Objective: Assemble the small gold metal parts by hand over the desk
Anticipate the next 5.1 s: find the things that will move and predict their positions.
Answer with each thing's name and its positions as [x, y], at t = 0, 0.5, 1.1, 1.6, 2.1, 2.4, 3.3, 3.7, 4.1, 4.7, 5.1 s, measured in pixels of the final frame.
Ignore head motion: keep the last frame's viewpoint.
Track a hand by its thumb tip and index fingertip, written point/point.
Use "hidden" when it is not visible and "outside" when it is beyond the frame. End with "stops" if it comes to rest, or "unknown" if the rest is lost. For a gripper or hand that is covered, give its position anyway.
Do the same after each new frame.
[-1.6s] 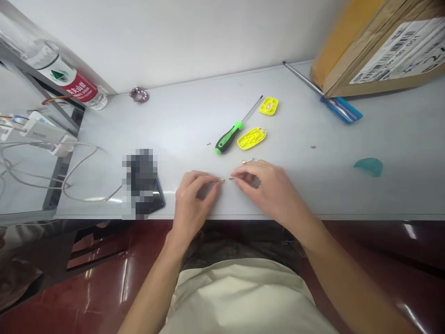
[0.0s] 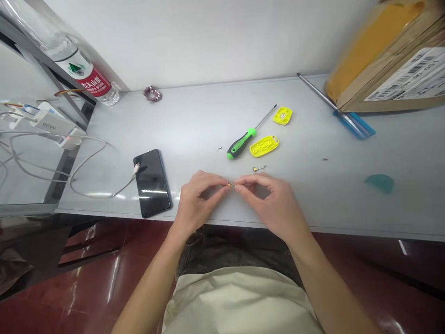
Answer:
small gold metal terminal with wire: [230, 185] [230, 187] [226, 183] [228, 185] [229, 185] [230, 185] [235, 189] [236, 189] [236, 189] [236, 189] [237, 192]
left hand: [229, 187]/[231, 186] [228, 190]/[229, 188] [225, 186]/[225, 183] [228, 188]/[229, 186] [228, 189]/[231, 187] [229, 189]/[231, 187] [234, 191]/[235, 188] [232, 192]/[236, 187] [217, 183]/[221, 182] [224, 184]/[227, 187] [234, 194]/[235, 192]
right hand: [238, 185]/[234, 186] [240, 189]/[234, 191] [245, 181]/[234, 178] [246, 180]/[244, 177] [243, 183]/[239, 185] [242, 183]/[234, 186] [238, 183]/[238, 188] [239, 181]/[236, 183] [299, 163]/[298, 159] [283, 185]/[281, 185] [244, 207]/[237, 203]

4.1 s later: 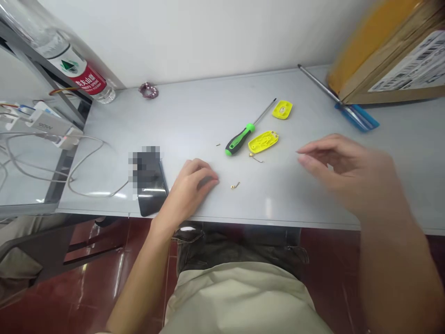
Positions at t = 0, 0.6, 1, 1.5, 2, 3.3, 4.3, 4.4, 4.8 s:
left hand: [215, 181]/[219, 180] [222, 182]/[225, 185] [232, 192]/[233, 189] [232, 188]/[234, 189] [231, 191]/[233, 184] [233, 190]/[234, 186] [227, 184]/[232, 183] stops
right hand: [299, 158]/[297, 154] [282, 182]/[280, 181] [241, 204]/[235, 200] [236, 189]/[237, 193] [237, 186]/[236, 188] [242, 184]/[239, 185] [236, 192]/[234, 191] [235, 191]/[238, 186] [235, 190]/[236, 180]

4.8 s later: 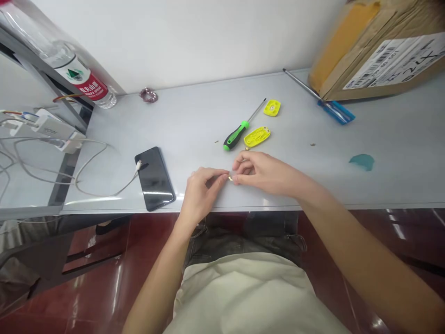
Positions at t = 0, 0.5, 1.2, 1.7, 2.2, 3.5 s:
small gold metal terminal with wire: [230, 177] [228, 174] [223, 168] [227, 167] [222, 164] hidden
left hand: [227, 175]/[230, 174] [225, 175]/[229, 175] [219, 170]/[222, 169] [223, 169]/[226, 169] [220, 169]/[221, 169] [218, 173]/[222, 171]
right hand: [235, 180]/[235, 172] [234, 178]/[233, 177] [226, 167]/[225, 167] [230, 166]/[229, 161] [224, 164]/[224, 162] [224, 165]/[220, 164]

